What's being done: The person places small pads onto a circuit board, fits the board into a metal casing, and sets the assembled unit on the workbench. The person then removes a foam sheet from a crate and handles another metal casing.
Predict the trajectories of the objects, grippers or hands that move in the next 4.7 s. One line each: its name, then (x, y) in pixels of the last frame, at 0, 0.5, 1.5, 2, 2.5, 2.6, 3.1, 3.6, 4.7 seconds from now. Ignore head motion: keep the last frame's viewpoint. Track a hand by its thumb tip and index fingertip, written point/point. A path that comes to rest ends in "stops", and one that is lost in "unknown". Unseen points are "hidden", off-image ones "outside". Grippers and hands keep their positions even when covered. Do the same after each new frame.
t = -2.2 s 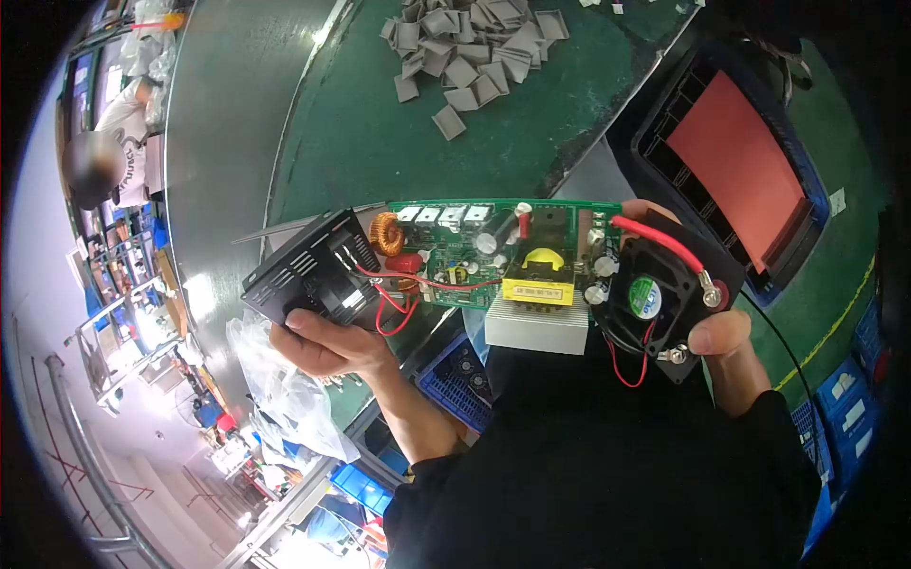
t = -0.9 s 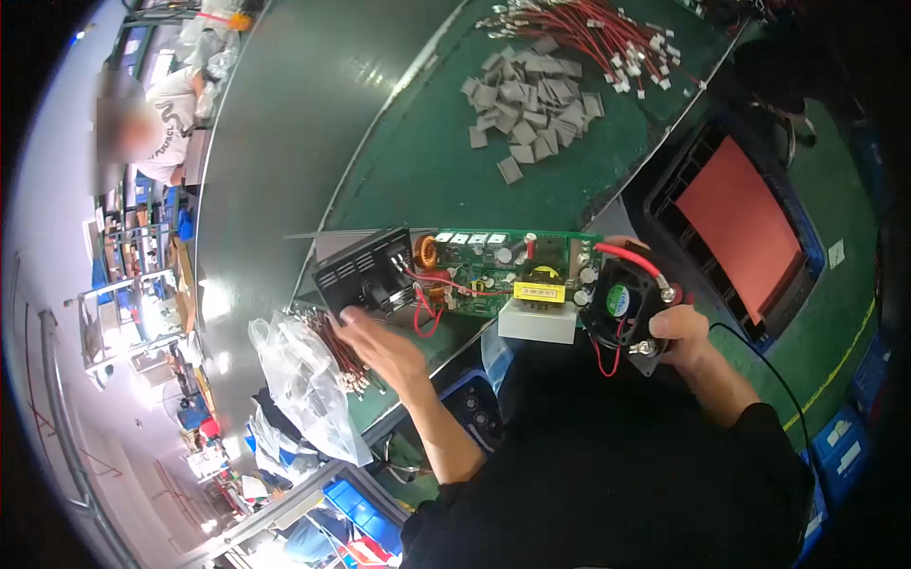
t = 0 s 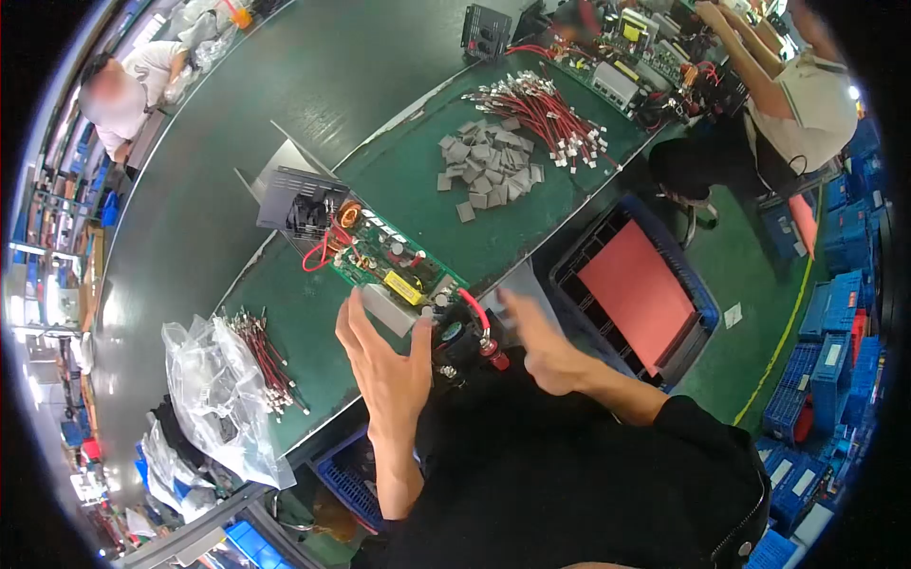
small grey pad: hidden hidden (408, 322) (389, 212) (361, 212) (366, 215) (361, 213) (362, 215) hidden
left hand: (422, 323)/(356, 291) (412, 325)/(357, 295) (399, 333)/(400, 323) (344, 318)/(338, 307) (345, 314)/(349, 304) (348, 308)/(346, 297) (343, 289)/(332, 278) (342, 289)/(336, 277) (403, 313)/(384, 289)
right hand: (503, 362)/(501, 295) (461, 225)/(463, 220) (422, 326)/(406, 308) (396, 208)/(402, 198) (367, 215)/(374, 211) (370, 214)/(376, 211) (366, 213)/(383, 211) (372, 217)/(371, 211) (414, 297)/(401, 287)

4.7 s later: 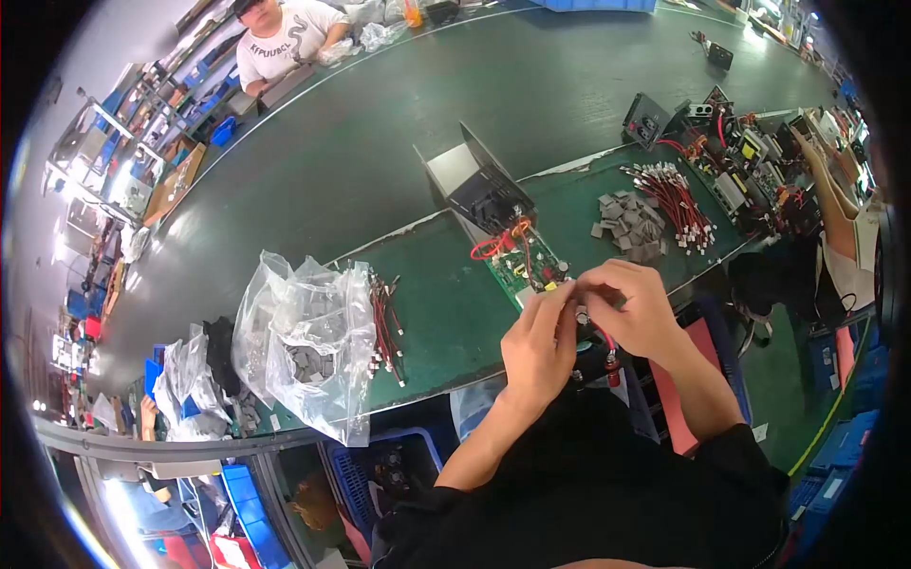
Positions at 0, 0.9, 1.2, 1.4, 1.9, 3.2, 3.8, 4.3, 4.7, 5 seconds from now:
small grey pad: (576, 286) (543, 235) (539, 237) (539, 236) hidden hidden hidden hidden hidden hidden
left hand: (573, 309)/(571, 283) (496, 298)/(491, 296) (495, 301)/(492, 295) (498, 302)/(494, 297) (498, 301)/(494, 297) (506, 309)/(501, 306) (509, 310)/(505, 306) (510, 309)/(507, 307) (503, 309)/(500, 305) (533, 314)/(529, 312)
right hand: (591, 297)/(583, 287) (554, 233)/(551, 231) (557, 241)/(546, 241) (560, 239)/(548, 238) (601, 224)/(585, 222) (564, 240)/(564, 232) (567, 246)/(557, 244) (642, 257)/(640, 246) (648, 250)/(650, 240) (646, 249)/(645, 235)

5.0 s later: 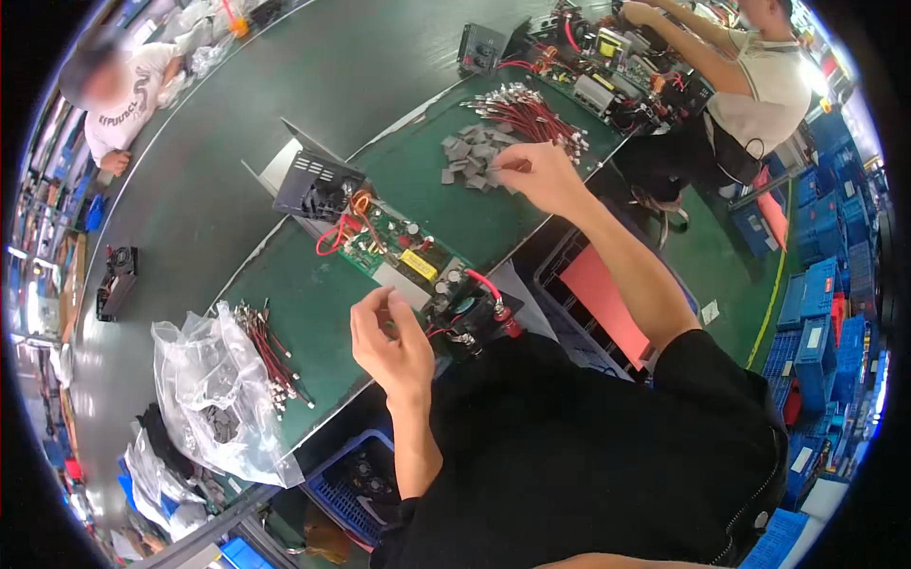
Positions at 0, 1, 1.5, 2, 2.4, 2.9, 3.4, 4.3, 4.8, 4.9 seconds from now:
small grey pad: (495, 172) (427, 254) (409, 212) (405, 219) (403, 218) (407, 216) hidden hidden hidden hidden
left hand: (390, 294)/(387, 292) (431, 270)/(427, 257) (370, 285)/(368, 281) (367, 289)/(369, 284) (367, 291)/(370, 292) (340, 279)/(342, 280) (299, 236)/(312, 235) (255, 165)/(252, 175) (264, 171)/(257, 178) (260, 172)/(256, 180)
right hand: (505, 178)/(501, 164) (439, 260)/(432, 254) (420, 207)/(421, 202) (439, 213)/(423, 217) (439, 220)/(423, 222) (485, 206)/(471, 190) (413, 198)/(395, 193) (508, 333)/(498, 314) (469, 320)/(478, 301) (467, 315)/(473, 295)

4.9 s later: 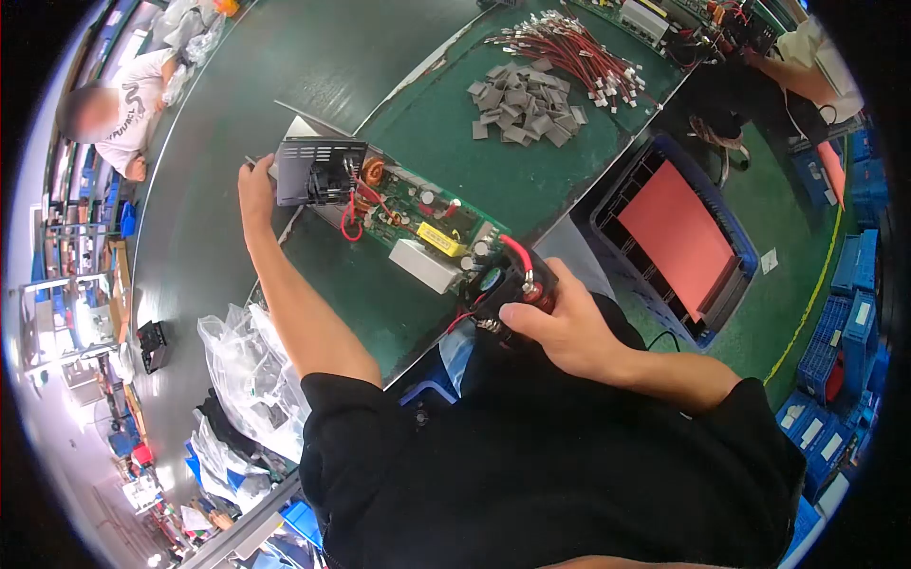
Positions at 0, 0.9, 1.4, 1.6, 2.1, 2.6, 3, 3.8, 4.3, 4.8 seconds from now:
green circuit board with fan and black end panels: (420, 225) (366, 194) (303, 155) (259, 130) (163, 111) stops
grey metal casing: (299, 145) (365, 190) (308, 157) (263, 139) (163, 121) stops
left hand: (269, 156)/(269, 163) (230, 175)/(265, 167) (241, 202)/(259, 193) (373, 271)/(351, 269) (422, 312)/(387, 292) (425, 315)/(399, 299) (427, 316)/(403, 300) (423, 317)/(399, 299) (414, 295)/(392, 285) (555, 194)/(541, 192)
right hand: (505, 309)/(514, 278) (431, 265)/(446, 250) (358, 178)/(366, 179) (293, 126)/(304, 133) (222, 155)/(231, 160) (737, 208)/(728, 204) (670, 268)/(663, 262) outside outside outside

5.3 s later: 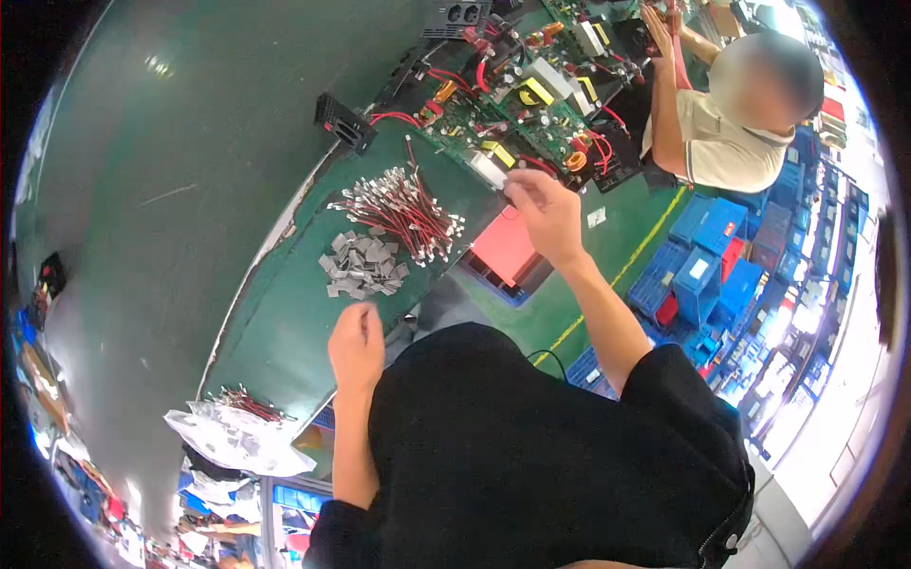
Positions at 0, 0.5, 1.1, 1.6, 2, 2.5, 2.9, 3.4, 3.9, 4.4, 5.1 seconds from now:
left hand: (371, 313)/(369, 308) (305, 329)/(305, 326) (335, 433)/(340, 439) (318, 395)/(320, 405) (316, 429)/(314, 437) (354, 474)/(362, 475) (338, 488)/(349, 477) (338, 472)/(349, 472) (336, 450)/(344, 457) (320, 429)/(323, 445) (323, 403)/(326, 417)
right hand: (514, 191)/(511, 180) (563, 209)/(572, 214) (529, 242)/(527, 233) (567, 255)/(557, 248) (621, 57)/(626, 70) (612, 63)/(610, 59) (624, 77)/(619, 69) (624, 73)/(617, 65) (646, 117)/(638, 119) (590, 209)/(588, 212) (547, 233)/(552, 222)

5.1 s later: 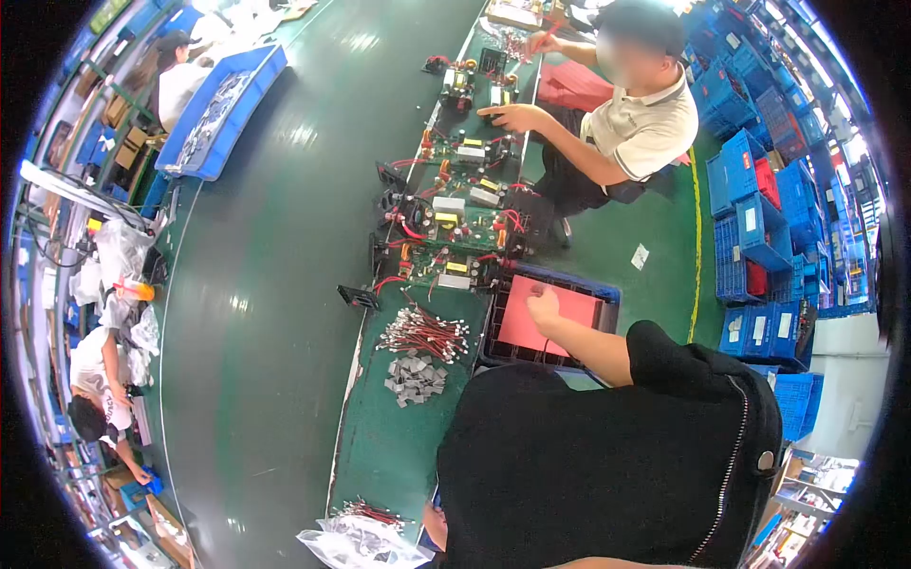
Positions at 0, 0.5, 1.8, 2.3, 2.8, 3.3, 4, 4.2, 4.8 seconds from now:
green circuit board with fan and black end panels: (463, 149) (463, 149) (388, 400) (372, 437) (380, 444) stops
grey metal casing: (606, 316) (606, 316) (606, 316) (606, 316) (606, 316) (606, 316) (604, 320) (606, 331) (426, 511)
left hand: (429, 499)/(433, 509) (433, 507)/(438, 514) (421, 503)/(434, 509) (430, 538)/(443, 544) (456, 493)/(457, 490) (451, 487)/(451, 487) (457, 506)/(458, 512) (474, 487)/(475, 492) (446, 529)/(427, 529)
right hand: (532, 296)/(536, 287) (540, 252)/(540, 246) (407, 454)/(392, 422) (386, 470)/(382, 448) (566, 404)/(573, 403) (544, 360)/(551, 357) (596, 342)/(599, 342) (607, 366)/(607, 363) (492, 504)/(484, 495)

